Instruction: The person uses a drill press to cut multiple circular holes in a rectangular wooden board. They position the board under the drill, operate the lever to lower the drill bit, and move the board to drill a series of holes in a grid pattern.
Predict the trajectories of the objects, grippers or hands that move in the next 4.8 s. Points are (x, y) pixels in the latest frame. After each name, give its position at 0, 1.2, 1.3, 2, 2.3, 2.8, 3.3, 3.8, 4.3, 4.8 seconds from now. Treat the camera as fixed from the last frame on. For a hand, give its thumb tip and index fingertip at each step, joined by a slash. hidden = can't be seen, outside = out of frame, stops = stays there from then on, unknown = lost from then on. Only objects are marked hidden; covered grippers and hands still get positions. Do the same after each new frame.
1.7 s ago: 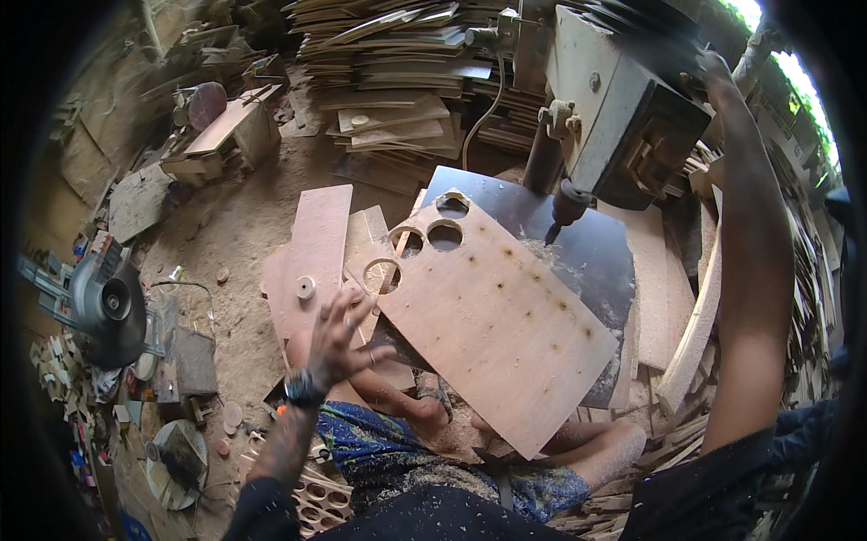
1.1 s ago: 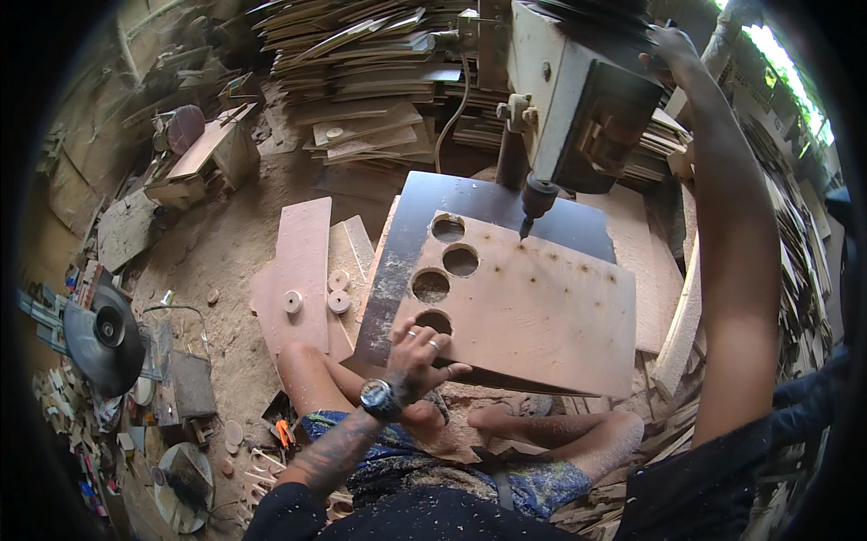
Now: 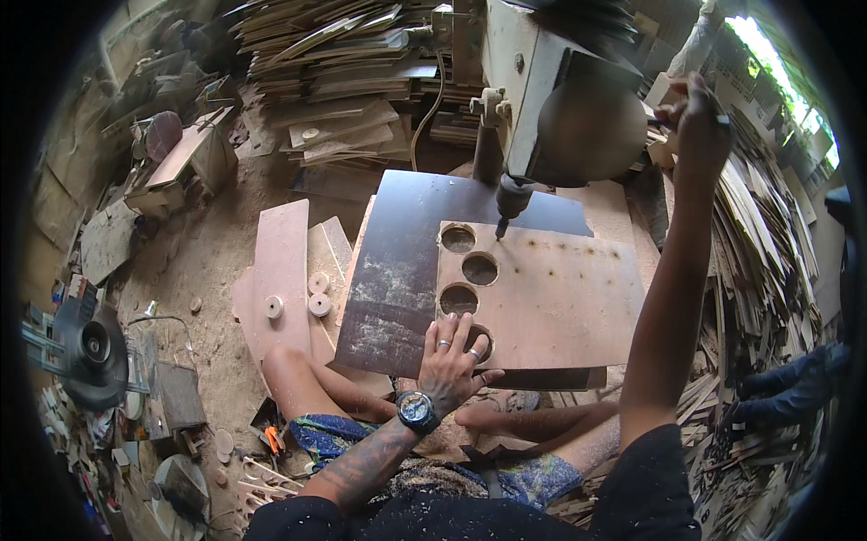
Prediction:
plywood board with round holes: (542, 295) (536, 298) (536, 298) (537, 298) (537, 298) (543, 295) (477, 295) (386, 301) (382, 306) (396, 307)
drill press feed lever: (677, 119) (633, 172) (634, 172) (629, 182) (629, 181) (645, 35) (640, 35) (642, 35) (645, 37) (644, 42)
left hand: (502, 373)/(479, 342) (493, 376)/(460, 364) (493, 376)/(460, 365) unknown
right hand: (691, 75)/(667, 81) (690, 197)/(660, 190) (690, 198)/(659, 191) (684, 216)/(648, 206) (686, 212)/(652, 201) (637, 16)/(635, 32) (628, 17)/(629, 28) (624, 18)/(624, 29) (630, 21)/(625, 26) (625, 17)/(625, 34)

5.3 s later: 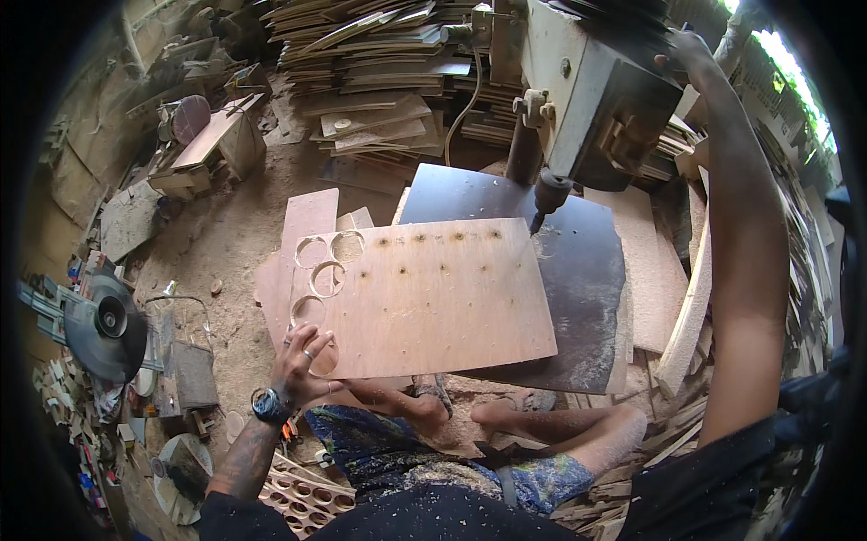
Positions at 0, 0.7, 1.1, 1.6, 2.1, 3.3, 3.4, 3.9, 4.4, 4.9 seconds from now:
plywood board with round holes: (423, 298) (538, 293) (539, 293) (539, 295) (538, 294) (514, 296) (472, 294) (342, 277) (409, 287) (507, 295)
drill press feed lever: (675, 49) (676, 44) (697, 124) (678, 176) (664, 183) (672, 43) stops
left hand: (346, 391)/(329, 335) (481, 372)/(468, 313) (484, 374)/(466, 305) (482, 369)/(466, 306) (484, 371)/(466, 305) (445, 374)/(418, 298) (393, 374)/(367, 300) (283, 376)/(246, 330) (331, 370)/(308, 313) (440, 370)/(420, 301)
right hand: (660, 31)/(656, 37) (663, 28)/(658, 35) (716, 81)/(699, 84) (723, 184)/(699, 178) (719, 214)/(691, 199) (660, 24)/(663, 36) (661, 25)/(663, 36) (668, 29)/(665, 37) (667, 34)/(666, 42) (662, 30)/(660, 36)

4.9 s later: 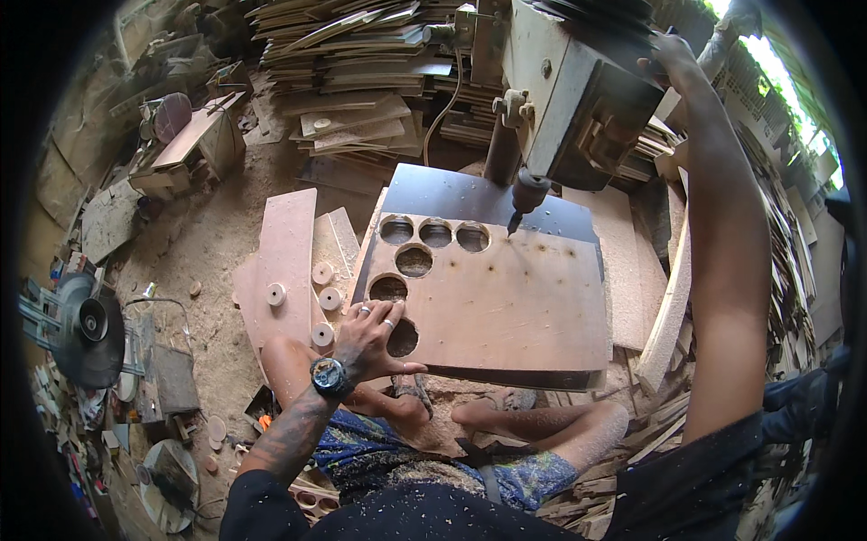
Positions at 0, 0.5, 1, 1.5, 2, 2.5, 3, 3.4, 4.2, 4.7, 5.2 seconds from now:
plywood board with round holes: (485, 295) (488, 294) (489, 294) (489, 294) (489, 294) (488, 295) (487, 296) (489, 294) (333, 271) (393, 289) (453, 293)
drill press feed lever: (660, 49) (657, 49) (670, 157) (645, 176) (640, 181) (635, 184) (632, 186) (668, 164) (659, 50) stops
left hand: (419, 371)/(398, 301) (430, 373)/(405, 307) (427, 376)/(406, 308) (428, 376)/(405, 308) (426, 376)/(405, 307) (426, 376)/(405, 308) (426, 375)/(405, 307) (428, 375)/(405, 307) (286, 375)/(246, 330) (319, 378)/(290, 318) (381, 375)/(360, 305)
right hand: (647, 33)/(645, 39) (647, 29)/(645, 40) (707, 154)/(685, 150) (696, 197)/(673, 186) (692, 210)/(666, 198) (686, 222)/(660, 207) (682, 226)/(654, 213) (704, 158)/(684, 153) (644, 33)/(640, 41) stops

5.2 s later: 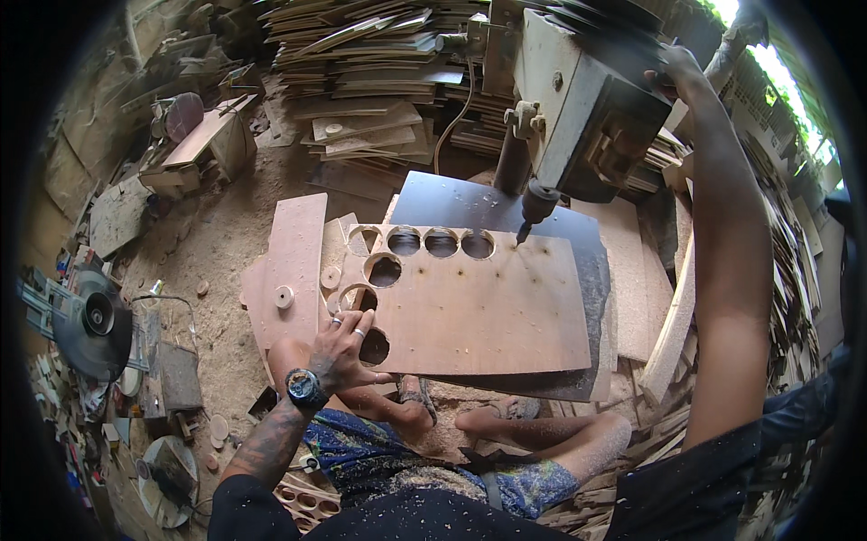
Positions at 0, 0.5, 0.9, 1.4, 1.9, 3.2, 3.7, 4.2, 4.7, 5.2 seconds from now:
plywood board with round holes: (461, 300) (461, 301) (466, 302) (465, 303) (466, 302) (330, 291) (421, 298) (432, 301) stops
drill press feed lever: (664, 62) (676, 143) (670, 191) (652, 192) (641, 198) (667, 65) (665, 61) (661, 60) (681, 126) (653, 183)
left hand: (386, 379)/(368, 310) (388, 379)/(369, 311) (383, 377)/(369, 310) (385, 376)/(367, 311) (383, 377)/(369, 310) (276, 391)/(240, 343) (343, 385)/(316, 325) (348, 381)/(329, 315) stops
right hand: (650, 43)/(645, 51) (710, 106)/(691, 111) (707, 184)/(686, 179) (701, 213)/(677, 200) (690, 234)/(664, 217) (652, 41)/(652, 53) (656, 44)/(655, 52) (647, 40)/(644, 53) (698, 80)/(683, 88) (705, 197)/(681, 189)

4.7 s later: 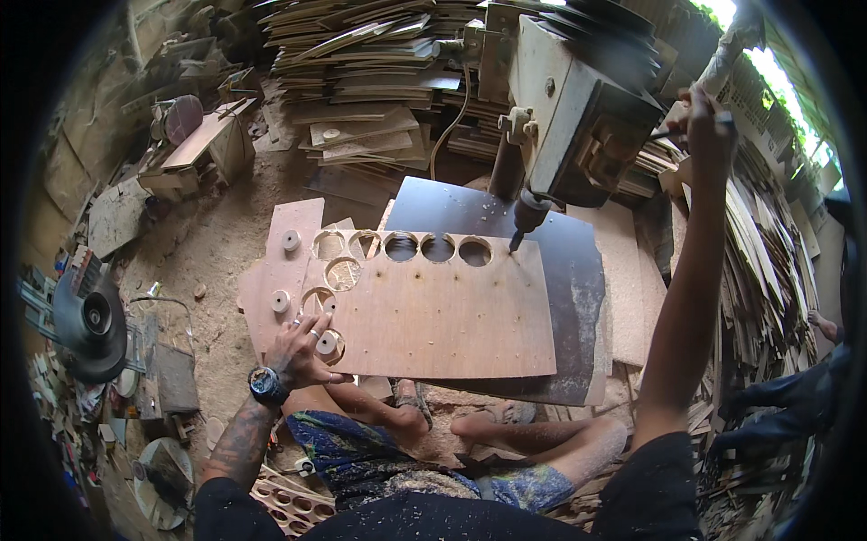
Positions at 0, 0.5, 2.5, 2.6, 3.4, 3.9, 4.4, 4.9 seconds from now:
plywood board with round holes: (429, 303) (431, 305) (339, 311) (346, 316) (490, 351) (500, 354) stops
drill press feed lever: (675, 130) (646, 186) (663, 72) (663, 72) (662, 65) (664, 66) (667, 70) (680, 188)
left hand: (340, 380)/(325, 314) (344, 382)/(327, 316) (316, 419)/(262, 372) (328, 425)/(272, 378) (425, 421)/(387, 372) (437, 429)/(398, 380) (437, 426)/(399, 375) (444, 427)/(468, 379)
right hand: (691, 84)/(677, 92) (698, 200)/(674, 193) (652, 49)/(649, 63) (652, 49)/(649, 64) (651, 50)/(649, 55) (660, 51)/(659, 62) (661, 47)/(654, 58) (698, 145)/(681, 145)

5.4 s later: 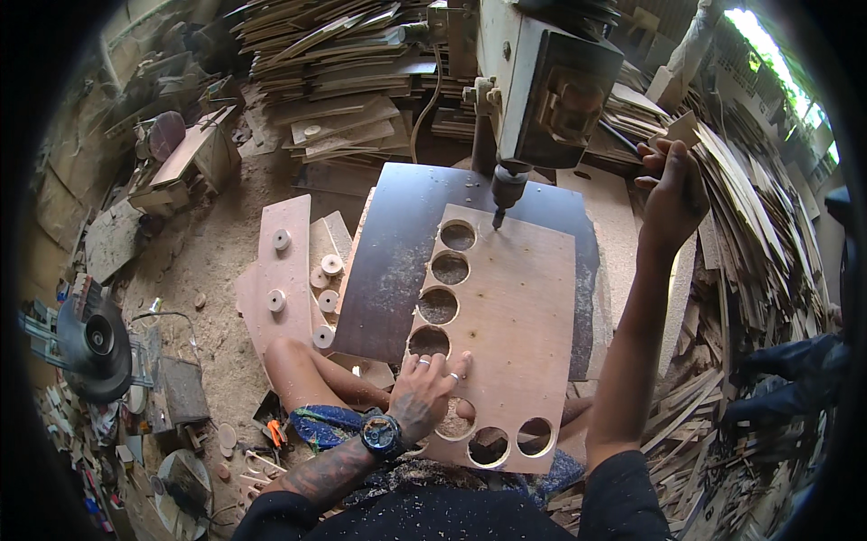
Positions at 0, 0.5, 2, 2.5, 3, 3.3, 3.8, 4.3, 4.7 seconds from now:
plywood board with round holes: (499, 335) (499, 336) (443, 342) (377, 316) (389, 324) (419, 328) (461, 322) (469, 316) (468, 317)
drill press feed lever: (626, 143) (619, 155) (635, 29) (639, 31) (638, 29) (637, 29) (631, 26) (631, 24) (640, 27)
left hand: (447, 387)/(466, 354) (444, 400)/(471, 354) (416, 417)/(417, 370) (367, 393)/(351, 347) (372, 404)/(360, 338) (395, 404)/(400, 357) (431, 395)/(441, 363) (438, 382)/(451, 354) (434, 384)/(451, 348)
right hand: (677, 143)/(656, 141) (675, 180)/(649, 169) (618, 11)/(624, 24) (621, 10)/(620, 24) (627, 11)/(630, 26) (629, 11)/(631, 26) (621, 9)/(623, 23) (619, 6)/(621, 18) (629, 5)/(626, 18)

